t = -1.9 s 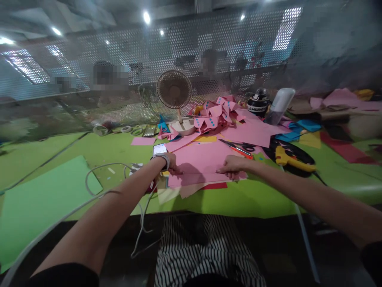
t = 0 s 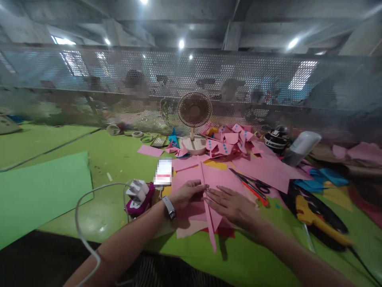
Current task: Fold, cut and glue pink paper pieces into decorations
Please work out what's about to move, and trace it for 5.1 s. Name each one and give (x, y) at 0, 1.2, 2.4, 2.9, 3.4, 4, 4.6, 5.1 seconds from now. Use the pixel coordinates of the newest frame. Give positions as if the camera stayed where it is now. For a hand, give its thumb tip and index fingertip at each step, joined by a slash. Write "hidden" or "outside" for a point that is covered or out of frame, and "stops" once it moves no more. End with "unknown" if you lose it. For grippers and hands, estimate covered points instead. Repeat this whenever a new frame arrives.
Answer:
folded pink paper sheet: (209, 206) (212, 203) (222, 193) (218, 188) (214, 177) (214, 179) stops
left hand: (209, 187)/(206, 188) (213, 197)/(209, 194) (222, 205)/(228, 204) (219, 197)/(220, 198) (213, 187)/(213, 184) (214, 189)/(214, 189) (213, 190)/(212, 193) (213, 192)/(212, 195)
right hand: (222, 205)/(206, 201) (220, 224)/(207, 221) (223, 199)/(224, 188) (226, 195)/(227, 181) (226, 187)/(225, 191) stops

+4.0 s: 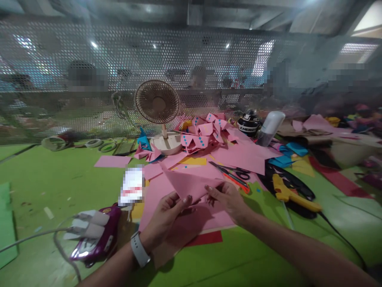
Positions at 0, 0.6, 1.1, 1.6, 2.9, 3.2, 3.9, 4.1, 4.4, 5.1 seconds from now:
folded pink paper sheet: (190, 186) (190, 187) (191, 188) (190, 188) (188, 185) (187, 190) (191, 189) (190, 189) (187, 187) (194, 235)
left hand: (191, 198)/(193, 197) (191, 200)/(191, 202) (191, 202)/(190, 205) (191, 202)/(192, 204) (192, 202)/(194, 201) (196, 204)/(197, 205) (199, 206)/(197, 203) (197, 206)/(197, 203) (194, 204)/(193, 201) (186, 193)/(188, 186)
right hand: (206, 187)/(206, 193) (206, 189)/(207, 195) (206, 190)/(208, 195) (206, 190)/(208, 194) (212, 181)/(210, 188) (210, 185)/(209, 192) (199, 204)/(200, 201) (204, 194)/(205, 199) (219, 171)/(217, 175) (207, 233)/(191, 196)

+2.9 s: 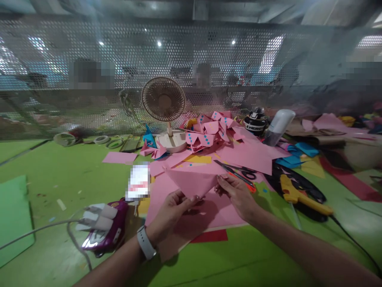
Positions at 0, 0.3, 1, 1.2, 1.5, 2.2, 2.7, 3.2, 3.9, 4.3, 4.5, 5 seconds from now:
folded pink paper sheet: (193, 183) (193, 187) (197, 187) (195, 186) (192, 184) (200, 232) (204, 216) (193, 205) (199, 187) (198, 192) stops
left hand: (198, 199)/(199, 198) (201, 201)/(202, 202) (204, 203)/(203, 201) (203, 203)/(202, 200) (199, 201)/(198, 198) (191, 190)/(193, 183) (194, 247)/(207, 203) (193, 213)/(188, 215) (190, 209)/(202, 201) (187, 208)/(201, 206) stops
right hand: (218, 179)/(216, 186) (216, 183)/(214, 190) (204, 201)/(205, 199) (209, 192)/(211, 197) (225, 169)/(223, 173) (213, 230)/(196, 193) (207, 199)/(204, 189) (215, 231)/(197, 182) (204, 185)/(213, 188) (266, 149)/(260, 147) (289, 151)/(284, 148) (252, 176)/(248, 171)

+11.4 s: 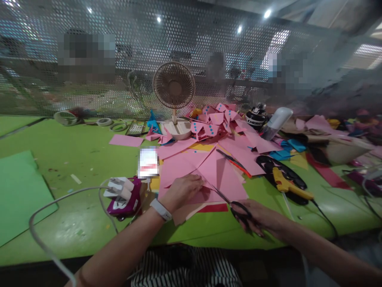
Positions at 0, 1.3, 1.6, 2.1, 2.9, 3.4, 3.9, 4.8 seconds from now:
left hand: (202, 188)/(206, 187) (204, 190)/(209, 186) (207, 195)/(213, 186) unknown

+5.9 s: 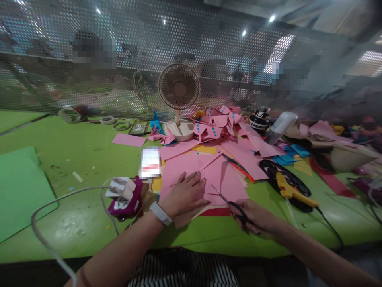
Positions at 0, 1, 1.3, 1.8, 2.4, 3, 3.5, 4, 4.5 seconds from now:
folded pink paper sheet: (211, 174) (211, 173) (211, 173) (204, 167) (195, 160) (191, 162) (192, 163) (192, 162) (195, 162)
black-handled scissors: (230, 204) (224, 196) (222, 195) (220, 186) (208, 184) (204, 181) stops
left hand: (210, 203)/(207, 181) (209, 204)/(206, 181) (209, 204)/(206, 181) (198, 173)/(199, 185) (186, 163)/(181, 170) (188, 162)/(185, 173) (188, 162)/(184, 174) (188, 162)/(187, 171) (190, 163)/(186, 176)
right hand: (228, 203)/(235, 217) (220, 196)/(227, 210) (219, 196)/(225, 208) (218, 190)/(219, 195) (206, 188)/(209, 194) (201, 183)/(205, 189) stops

